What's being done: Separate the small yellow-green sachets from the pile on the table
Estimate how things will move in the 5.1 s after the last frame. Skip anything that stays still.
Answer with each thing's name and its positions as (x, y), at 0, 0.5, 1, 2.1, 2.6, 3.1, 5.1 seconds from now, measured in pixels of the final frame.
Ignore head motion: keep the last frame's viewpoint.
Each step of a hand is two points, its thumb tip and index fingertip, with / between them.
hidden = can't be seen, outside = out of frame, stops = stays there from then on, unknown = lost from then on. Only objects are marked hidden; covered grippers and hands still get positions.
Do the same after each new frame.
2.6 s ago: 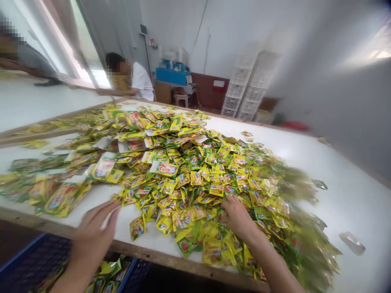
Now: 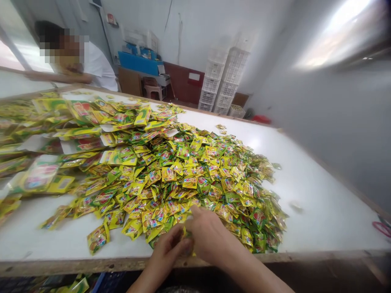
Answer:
yellow-green carton with white flap: (119, 157) (119, 157) (119, 157) (119, 157) (119, 157) (119, 157) (107, 158)
bunch of small yellow-green sachets: hidden hidden hidden hidden (191, 234) (177, 235) hidden
left hand: (191, 238)/(193, 231) (189, 236)/(191, 223) (188, 232)/(192, 222) (188, 247)/(200, 234) unknown
right hand: (195, 235)/(192, 233) (191, 236)/(190, 243) (192, 228)/(191, 230) (215, 203)/(213, 198) (203, 204)/(203, 203) (193, 238)/(183, 239) unknown

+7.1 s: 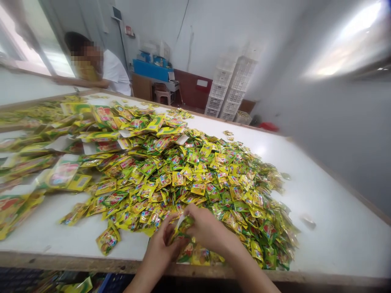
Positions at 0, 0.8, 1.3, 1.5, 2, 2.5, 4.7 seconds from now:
yellow-green carton with white flap: (180, 230) (175, 230) (174, 255) (171, 248) (175, 244) (170, 244) hidden
left hand: (188, 238)/(184, 214) (178, 239)/(180, 224) (171, 238)/(175, 229) (167, 235)/(173, 229) (171, 231)/(175, 227) (169, 225)/(173, 227) (150, 248)/(153, 239)
right hand: (191, 231)/(183, 223) (171, 237)/(171, 235) (177, 241)/(177, 235) (175, 235)/(171, 232) (176, 230)/(176, 227) (175, 231)/(174, 229) (192, 228)/(191, 226)

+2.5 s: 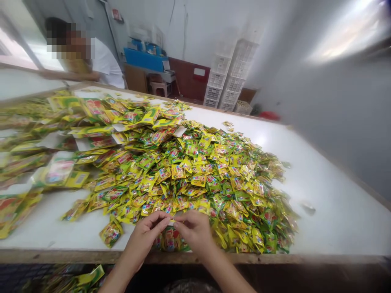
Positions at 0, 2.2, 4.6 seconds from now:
yellow-green carton with white flap: (58, 170) (58, 170) (115, 193)
bunch of small yellow-green sachets: hidden (189, 228) (190, 212)
left hand: (169, 218)/(173, 220) (151, 240)/(154, 232) (116, 201)/(108, 188)
right hand: (175, 224)/(174, 221) (193, 220)/(191, 217) (185, 217)/(192, 226)

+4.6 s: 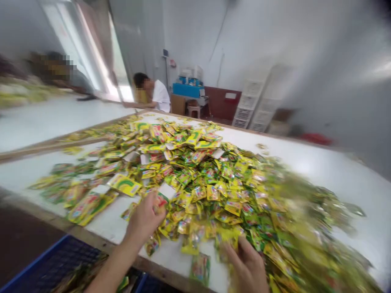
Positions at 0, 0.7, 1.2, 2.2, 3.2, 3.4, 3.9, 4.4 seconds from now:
yellow-green carton with white flap: (161, 199) (238, 256) (241, 271) (237, 258) (237, 263) (235, 262) (235, 266) (238, 266)
bunch of small yellow-green sachets: (230, 239) (242, 244) (236, 250) (240, 239) hidden hidden hidden hidden
left hand: (163, 208)/(158, 194) (242, 267)/(238, 250) (245, 270)/(245, 256) (239, 267)/(241, 254) (228, 242)/(229, 241) (225, 240)/(226, 237) (229, 257)/(231, 246) (233, 260)/(233, 242)
right hand: (224, 243)/(231, 256) (243, 251)/(241, 242) (243, 252)/(239, 254) (236, 255)/(237, 258) (237, 246)/(230, 242) (235, 241)/(230, 243) (235, 256)/(234, 248) (238, 259)/(234, 250)

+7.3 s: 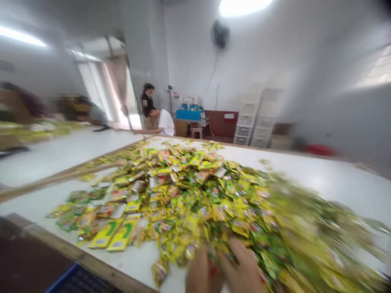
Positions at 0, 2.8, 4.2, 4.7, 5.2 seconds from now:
yellow-green carton with white flap: (214, 267) outside outside hidden hidden
left hand: (217, 264)/(214, 249) (239, 289)/(236, 287) outside/(237, 292) unknown
right hand: (220, 248)/(219, 247) (237, 292)/(238, 286) outside/(236, 290) (248, 261)/(234, 241) (234, 244)/(229, 239)

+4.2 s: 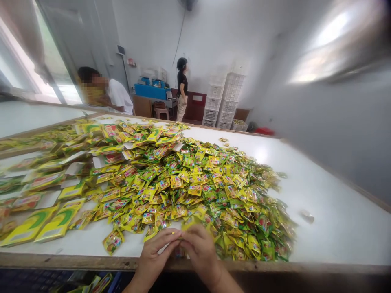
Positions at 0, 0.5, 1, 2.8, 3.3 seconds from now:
right hand: (186, 243)/(180, 235) (196, 215)/(186, 204) (186, 207)/(183, 203) (169, 225)/(170, 222) unknown

